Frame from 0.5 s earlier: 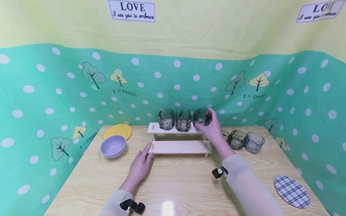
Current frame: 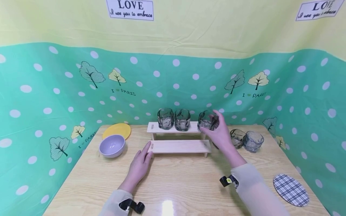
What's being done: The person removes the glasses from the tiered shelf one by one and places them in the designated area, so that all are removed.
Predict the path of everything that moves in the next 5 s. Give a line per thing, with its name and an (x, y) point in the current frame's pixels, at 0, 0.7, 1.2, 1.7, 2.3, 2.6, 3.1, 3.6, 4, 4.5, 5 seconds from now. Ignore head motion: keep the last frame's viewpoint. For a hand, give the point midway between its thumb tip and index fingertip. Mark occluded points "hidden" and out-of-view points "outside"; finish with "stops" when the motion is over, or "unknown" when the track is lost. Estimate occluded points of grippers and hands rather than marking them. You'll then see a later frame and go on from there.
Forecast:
smoky gray faceted glass: (208, 121) (215, 133) (222, 141) (224, 149) (225, 153) stops
right hand: (207, 118) (214, 130) (220, 140) (222, 148) (222, 152) (222, 152) (221, 151) (221, 150) (223, 149) (220, 137) (202, 128)

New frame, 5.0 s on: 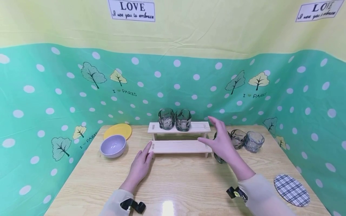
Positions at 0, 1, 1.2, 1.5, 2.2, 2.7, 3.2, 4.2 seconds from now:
smoky gray faceted glass: (183, 120) (183, 120) (183, 120) (184, 119) (184, 119) (184, 119) (184, 122) (207, 130)
right hand: (203, 128) (184, 118) (182, 117) (180, 117) (180, 117) (180, 117) (180, 120) (204, 127)

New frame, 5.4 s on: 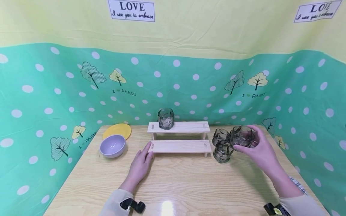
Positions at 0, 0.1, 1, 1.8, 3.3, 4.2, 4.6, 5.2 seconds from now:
smoky gray faceted glass: (243, 138) (246, 139) (249, 151) (245, 155) (241, 152) stops
right hand: (240, 135) (243, 136) (248, 149) (244, 151) (243, 144) (206, 124) (191, 122) (179, 120)

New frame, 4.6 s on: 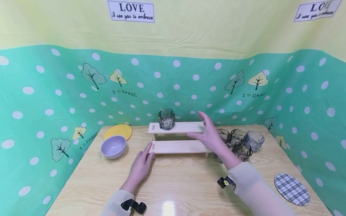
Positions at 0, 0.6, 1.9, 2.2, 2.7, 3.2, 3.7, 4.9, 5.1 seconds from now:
smoky gray faceted glass: (167, 119) (167, 119) (167, 119) (168, 119) (168, 119) (168, 119) (169, 120) (193, 126) (200, 129)
right hand: (192, 123) (179, 120) (167, 117) (166, 116) (165, 116) (165, 117) (166, 118) (190, 124) (197, 126)

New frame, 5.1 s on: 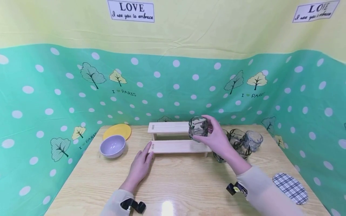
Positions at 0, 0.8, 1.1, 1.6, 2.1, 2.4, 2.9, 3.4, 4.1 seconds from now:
smoky gray faceted glass: (200, 128) (227, 137) (239, 137) (256, 140) (268, 147) (269, 151) (265, 155) (261, 156) (261, 156)
right hand: (196, 126) (225, 133) (237, 135) (255, 137) (268, 144) (271, 149) (266, 153) (262, 154) (261, 154)

